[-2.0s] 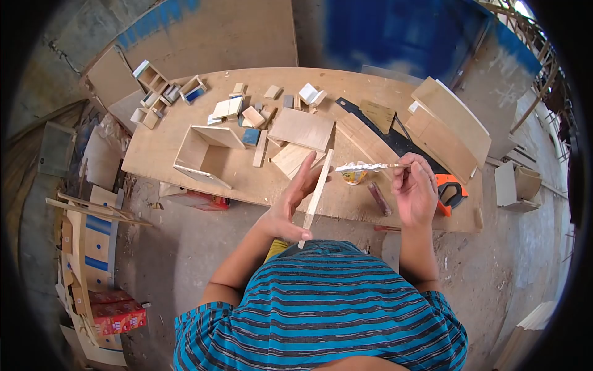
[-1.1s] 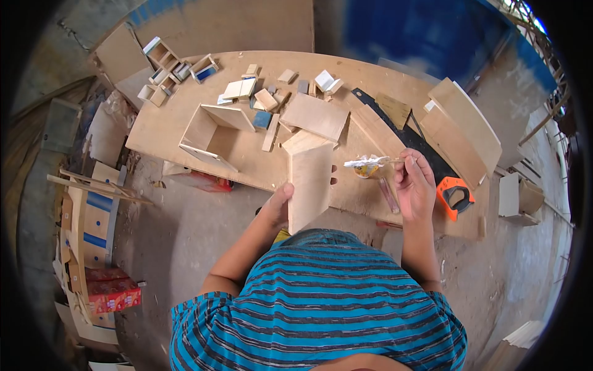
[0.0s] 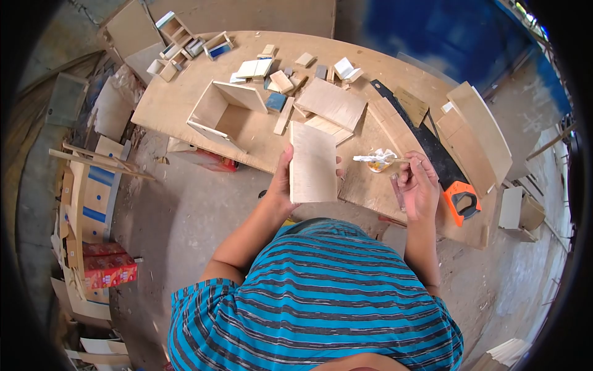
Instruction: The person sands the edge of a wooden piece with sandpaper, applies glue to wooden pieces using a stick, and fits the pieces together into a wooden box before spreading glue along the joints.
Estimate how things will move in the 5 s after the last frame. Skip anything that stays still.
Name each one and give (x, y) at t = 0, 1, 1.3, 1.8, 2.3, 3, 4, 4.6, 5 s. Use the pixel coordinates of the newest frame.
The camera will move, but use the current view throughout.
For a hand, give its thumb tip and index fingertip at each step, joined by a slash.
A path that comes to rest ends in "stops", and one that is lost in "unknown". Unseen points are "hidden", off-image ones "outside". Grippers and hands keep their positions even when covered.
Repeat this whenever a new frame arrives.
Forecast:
square plywood panel: (313, 164) (331, 176) (333, 176) (325, 179) (334, 165) (377, 117) (252, 136) (245, 133) (289, 130)
glue-coated wooden stick: (382, 160) (389, 156) (402, 155) (390, 157) (377, 176) (355, 207) stops
left hand: (286, 142)/(326, 143) (333, 201)/(329, 146) (337, 205)/(327, 147) (315, 166)/(336, 161) (327, 155)/(313, 139) (340, 188)/(348, 175) (249, 178)/(245, 167) (237, 160)/(235, 157) (254, 185)/(252, 181)
right hand: (416, 159)/(407, 154) (425, 158)/(418, 152) (430, 158)/(425, 156) (401, 151)/(401, 148) (339, 186)/(347, 161) (394, 124)/(392, 113) (266, 115)/(257, 113) (257, 113)/(249, 110) (315, 111)/(310, 103)

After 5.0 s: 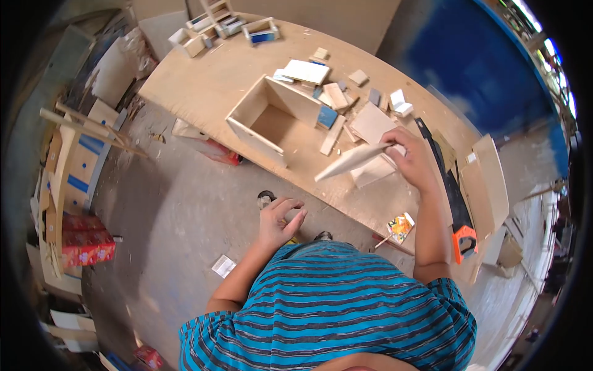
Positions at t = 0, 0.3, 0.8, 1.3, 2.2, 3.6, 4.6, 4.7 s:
square plywood panel: (353, 161) (375, 161) (352, 189) (372, 186) stops
glue-coated wooden stick: (384, 240) (384, 240) (384, 240) (384, 240) (419, 197) (405, 226) (412, 230) (411, 229)
small yellow glue cup: (400, 227) (400, 227) (400, 227) (398, 231) (425, 216) (387, 222) (397, 232) (397, 229)
left hand: (302, 211)/(300, 206) (353, 211)/(338, 171) (342, 183)/(355, 173) (367, 179)/(360, 157) (382, 240)/(382, 194) (390, 229)/(393, 209) (398, 233)/(398, 214) (397, 232)/(396, 212)
right hand: (388, 152)/(385, 143) (407, 173)/(409, 165) (409, 232)/(418, 209) (403, 243)/(406, 217) (417, 235)/(427, 208) (409, 241)/(413, 234) (437, 219)/(426, 222) (437, 218)/(427, 220)

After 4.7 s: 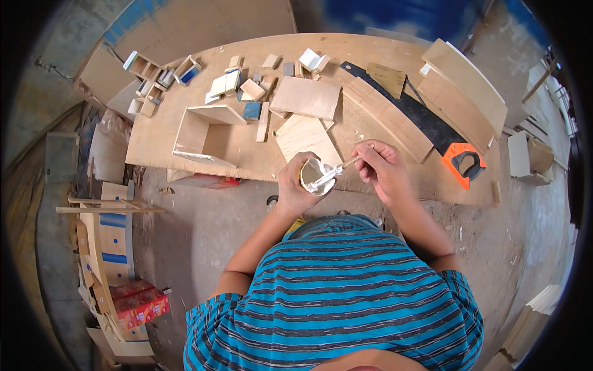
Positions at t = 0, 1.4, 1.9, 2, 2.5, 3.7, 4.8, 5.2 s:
glue-coated wooden stick: (337, 171) (368, 167) (386, 151) (392, 148) (399, 147) (267, 150) (229, 152) (231, 152)
small yellow glue cup: (317, 177) (357, 179) (358, 160) (361, 157) (370, 145) stops
left hand: (334, 180)/(317, 161) (357, 187)/(357, 165) (370, 174)/(358, 146) (373, 171)/(361, 143) (384, 164)/(373, 135) (242, 204)/(241, 197) (241, 247)/(240, 247) (246, 254)/(244, 253)
right hand: (362, 146)/(353, 154) (372, 155)/(370, 160) (412, 137)/(403, 141) (418, 138)/(409, 140) (420, 137)/(412, 140) (300, 120)/(294, 128) (231, 130)/(237, 138) (232, 130)/(239, 137)

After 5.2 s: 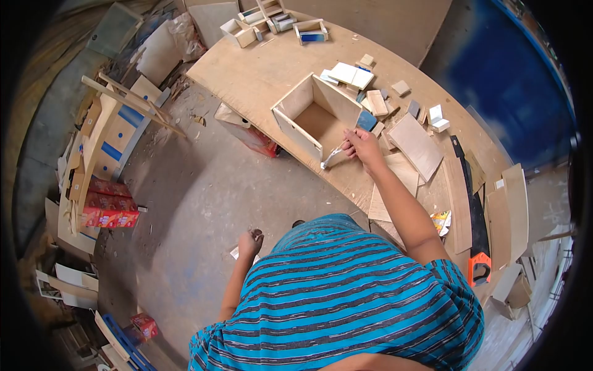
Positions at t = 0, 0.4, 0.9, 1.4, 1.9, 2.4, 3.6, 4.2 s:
right hand: (345, 129)/(345, 140) (350, 128)/(349, 138) (355, 124)/(352, 135) (359, 126)/(355, 135) (364, 127)/(359, 134) (367, 139)/(361, 140) (365, 141)/(360, 142) (366, 136)/(361, 137)

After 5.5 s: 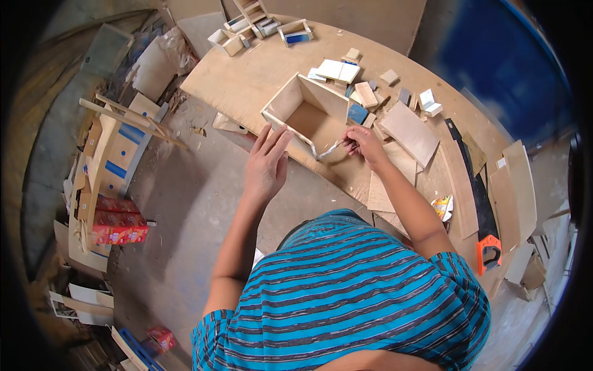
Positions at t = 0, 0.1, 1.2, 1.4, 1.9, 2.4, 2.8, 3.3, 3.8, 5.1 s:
glue-coated wooden stick: (333, 148) (333, 148) (331, 150) (331, 143) (331, 144) (330, 147) (331, 144) (331, 141) (329, 138) (346, 126)
right hand: (348, 132)/(345, 138) (346, 131)/(343, 138) (346, 129)/(344, 137) (350, 123)/(347, 130) (346, 124)/(343, 132) (341, 130)/(338, 137) (349, 126)/(345, 133) (351, 125)/(347, 130) (351, 122)/(346, 128) (370, 116)/(367, 119)

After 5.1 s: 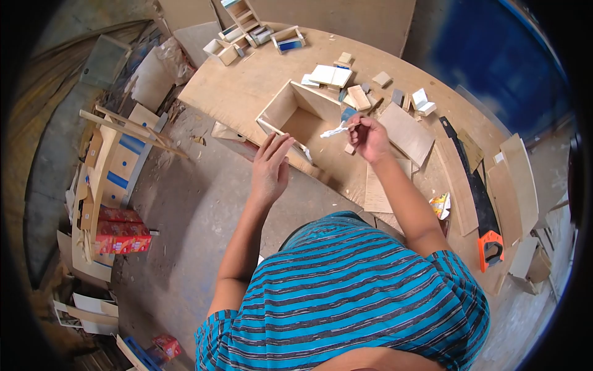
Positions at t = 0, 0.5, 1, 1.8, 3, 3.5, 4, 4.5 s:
glue-coated wooden stick: (339, 130) (326, 144) (318, 143) (355, 118) (345, 115) (347, 115) (345, 113) (345, 109)
left hand: (282, 159)/(291, 140) (281, 151)/(291, 134) (281, 153)/(291, 134) (305, 112)/(319, 91) (314, 111)/(326, 93) stops
right hand: (362, 118)/(359, 122) (345, 126)/(341, 131) (335, 124)/(333, 128) (367, 104)/(363, 109) (348, 101)/(349, 103) (351, 98)/(349, 103) (344, 99)/(347, 105) (342, 90)/(346, 97)

